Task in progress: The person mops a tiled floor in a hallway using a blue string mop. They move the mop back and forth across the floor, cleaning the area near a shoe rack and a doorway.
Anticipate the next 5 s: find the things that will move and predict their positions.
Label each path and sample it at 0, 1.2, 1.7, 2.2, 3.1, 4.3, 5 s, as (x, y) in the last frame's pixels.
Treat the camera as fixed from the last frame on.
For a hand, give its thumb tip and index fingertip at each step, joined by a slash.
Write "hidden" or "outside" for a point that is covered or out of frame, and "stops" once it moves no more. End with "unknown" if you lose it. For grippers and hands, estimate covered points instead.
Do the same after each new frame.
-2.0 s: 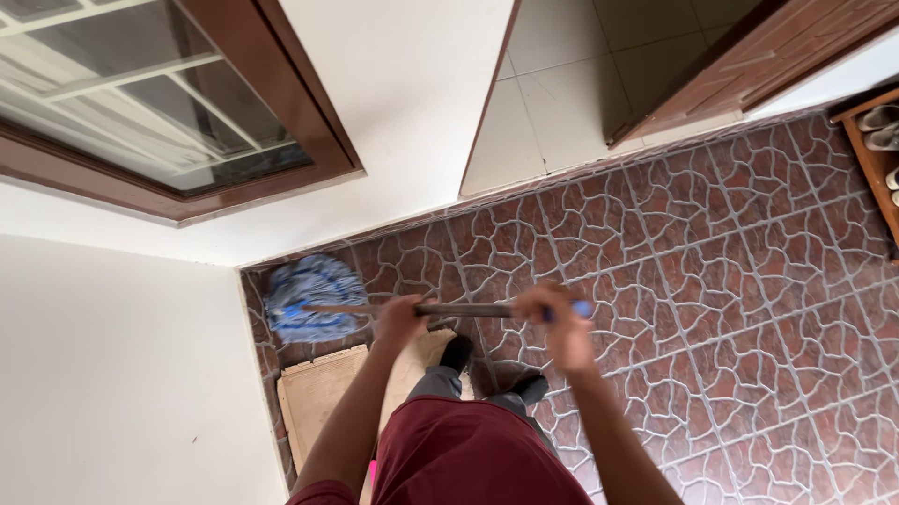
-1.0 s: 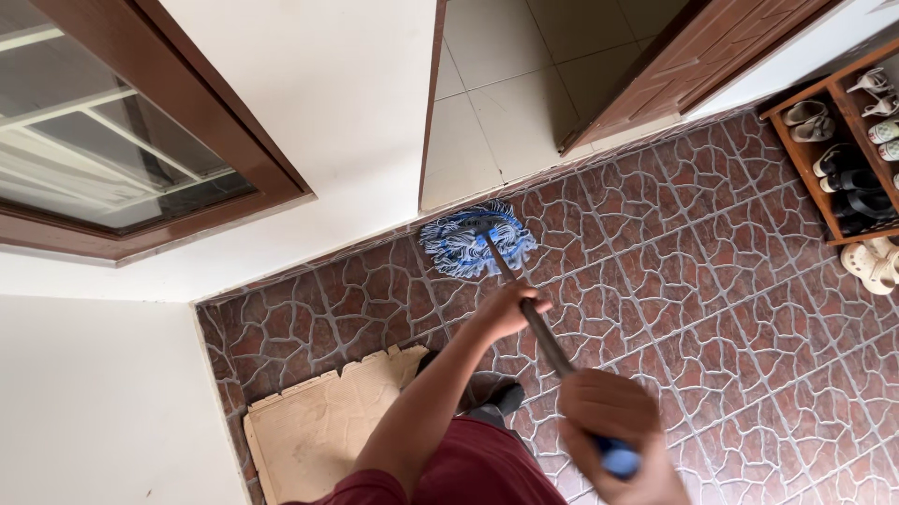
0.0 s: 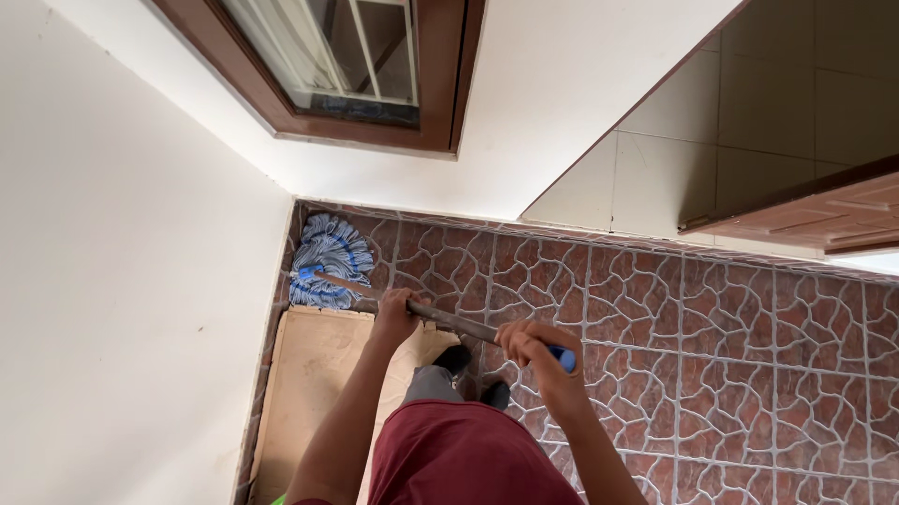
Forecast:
blue string mop: (371, 292) (585, 348) (458, 312) (367, 293) (628, 329) (404, 320) (622, 306)
left hand: (424, 305)/(418, 301) (631, 380)/(623, 381) (520, 335)/(515, 327) (416, 308)/(412, 309) (645, 361)/(626, 363) (436, 333)/(439, 326) (628, 341)/(617, 341)
right hand: (522, 342)/(528, 366) outside (694, 419)/(704, 435) (488, 396)/(509, 409) outside (529, 402)/(537, 413) (655, 481)/(682, 495)

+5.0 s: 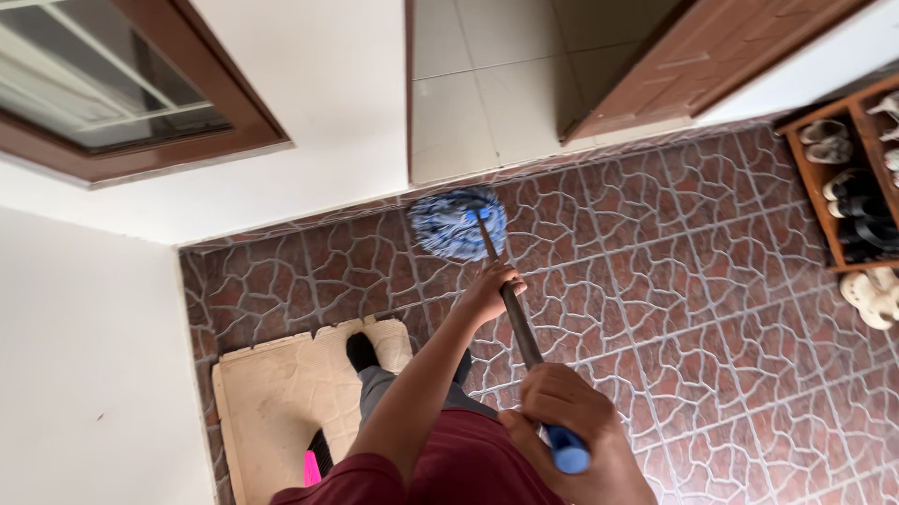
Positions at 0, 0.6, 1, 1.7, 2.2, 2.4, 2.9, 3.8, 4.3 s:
blue string mop: (492, 254) (499, 280) (385, 295) (407, 277) (499, 245) (506, 258) (407, 274) (355, 262) (495, 219)
left hand: (526, 285)/(519, 288) (553, 316)/(544, 313) (460, 309)/(443, 312) (468, 296)/(467, 304) (529, 291)/(514, 292) (555, 313)/(534, 312) (481, 308)/(475, 307) (417, 288)/(425, 290) (515, 273)/(511, 265)
right hand: (503, 416)/(525, 423) (800, 383)/(820, 383) (613, 283)/(632, 281) (647, 333)/(620, 363) (526, 392)/(519, 413) (657, 444)/(641, 424) (739, 361)/(669, 375) (551, 320)/(543, 360) (467, 342)/(470, 360)

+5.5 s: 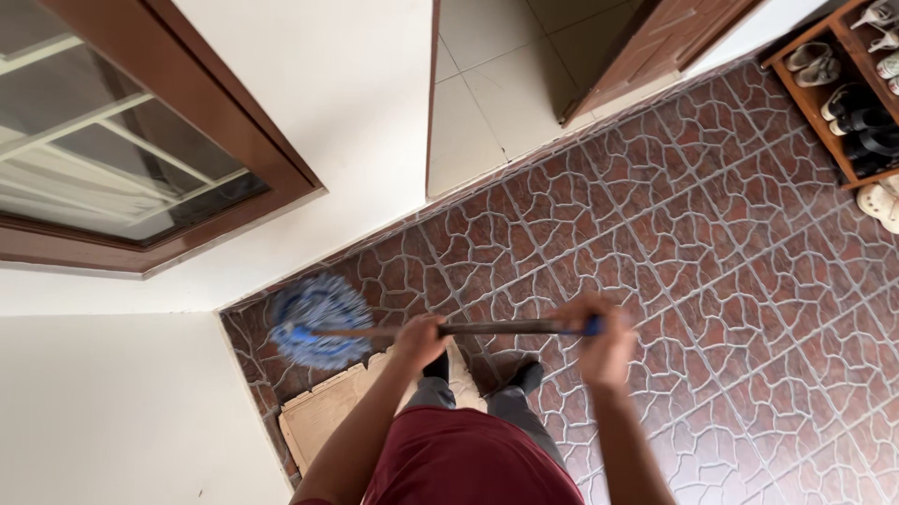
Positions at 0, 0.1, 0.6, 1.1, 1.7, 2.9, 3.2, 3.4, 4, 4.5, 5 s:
blue string mop: (385, 331) (361, 343) (428, 324) (578, 268) (590, 300) (496, 317) (591, 269) (623, 259) (586, 310) (416, 345) (422, 346)
left hand: (449, 335)/(443, 335) (422, 341)/(414, 332) (483, 336)/(487, 338) (599, 305)/(591, 303) (628, 347)/(613, 344) (539, 337)/(555, 334) (621, 302)/(624, 305) (618, 300)/(609, 294) (617, 356)/(605, 351) (457, 344)/(460, 340) (456, 332)/(463, 336)
right hand: (605, 300)/(583, 321) (546, 306)/(538, 325) (658, 338)/(650, 373) (672, 414)/(666, 420) (867, 477)/(832, 468) (744, 367)/(725, 402) (741, 402)/(719, 409) (645, 393)/(647, 413) (865, 499)/outside (622, 346)/(578, 370) (585, 365)/(582, 372)

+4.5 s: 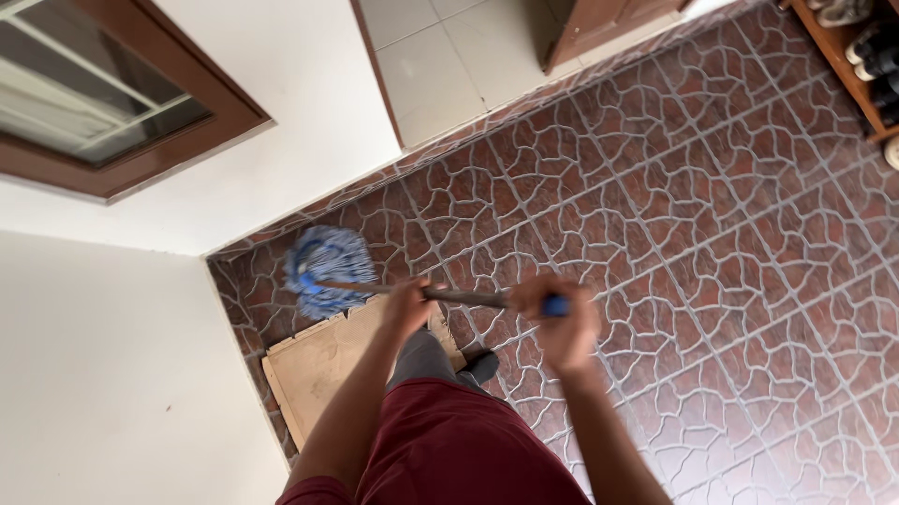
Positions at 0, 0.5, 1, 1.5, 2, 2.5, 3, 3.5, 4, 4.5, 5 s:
blue string mop: (382, 289) (392, 292) (543, 197) (524, 177) (377, 195) (426, 172) (518, 126) (474, 163) (360, 195) (498, 146) (586, 125)
left hand: (435, 296)/(439, 292) (437, 285)/(444, 290) (578, 238)/(572, 239) (570, 246)/(546, 242) (452, 233)/(433, 247) (494, 228)/(499, 235) (543, 193)/(528, 194) (540, 216)/(516, 221) (424, 224)/(425, 230) (543, 203)/(553, 208) (579, 198)/(572, 190)
right hand: (584, 286)/(539, 312) (550, 309)/(545, 316) (618, 328)/(605, 338) (691, 310)/(641, 327) (615, 196)/(553, 225) (621, 218)/(613, 260) (510, 222)/(519, 244) (720, 263)/(684, 277) (530, 173)/(524, 204) (652, 235)/(630, 271) (552, 212)/(551, 222)

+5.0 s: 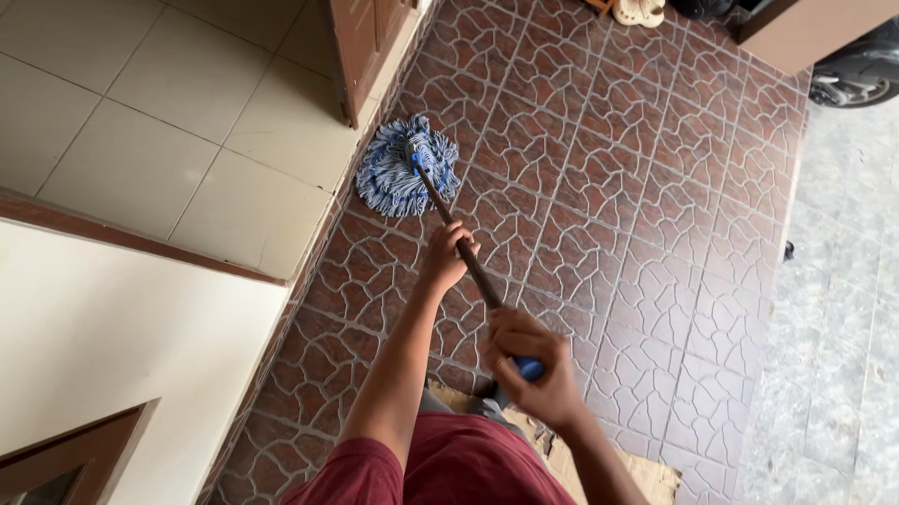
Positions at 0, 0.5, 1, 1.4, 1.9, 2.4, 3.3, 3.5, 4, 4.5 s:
blue string mop: (444, 212) (424, 283) (291, 464) outside (322, 393) (348, 357) outside outside (449, 372) (575, 336)
left hand: (479, 249)/(468, 245) (501, 291)/(481, 302) (373, 395)/(375, 408) (309, 450)/(310, 450) (397, 335)/(404, 339) (442, 324)/(431, 341) (292, 457)/(292, 470) (323, 440)/(323, 452) (524, 366)/(512, 379) (595, 375)/(567, 374)
right hand: (489, 350)/(495, 358) (644, 363)/(623, 396) (425, 335)/(428, 370) (317, 439)/(327, 445) (468, 427)/(469, 457) (517, 451)/(507, 456) (295, 449)/(303, 468) (344, 427)/(349, 439) (706, 475)/outside outside

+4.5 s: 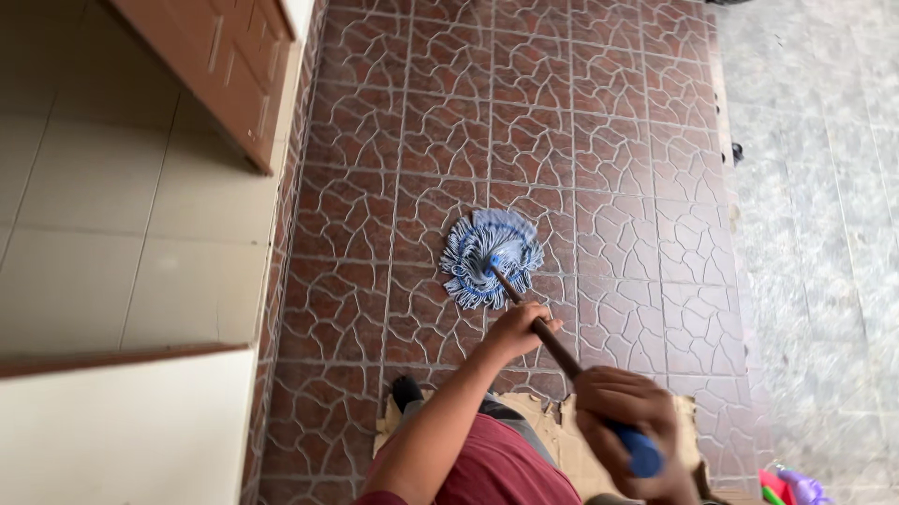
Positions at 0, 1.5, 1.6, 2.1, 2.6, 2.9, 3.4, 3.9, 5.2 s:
blue string mop: (514, 295) (636, 327) (688, 330) (779, 336) (646, 339) (511, 309) (448, 292) (617, 291) (551, 330)
left hand: (562, 325)/(539, 334) (647, 358)/(641, 359) (679, 360)/(674, 362) (750, 373)/(750, 365) (693, 365)/(677, 360) (549, 324)/(538, 321) (483, 305)/(484, 308) (634, 318)/(637, 323) (603, 342)/(592, 341)
right hand: (585, 421)/(589, 414) (806, 435)/(791, 436) (811, 432)/(813, 436) outside outside/(893, 398) (698, 317)/(685, 327) (630, 316)/(611, 341) (870, 353)/(865, 397) (861, 308)/(829, 310)

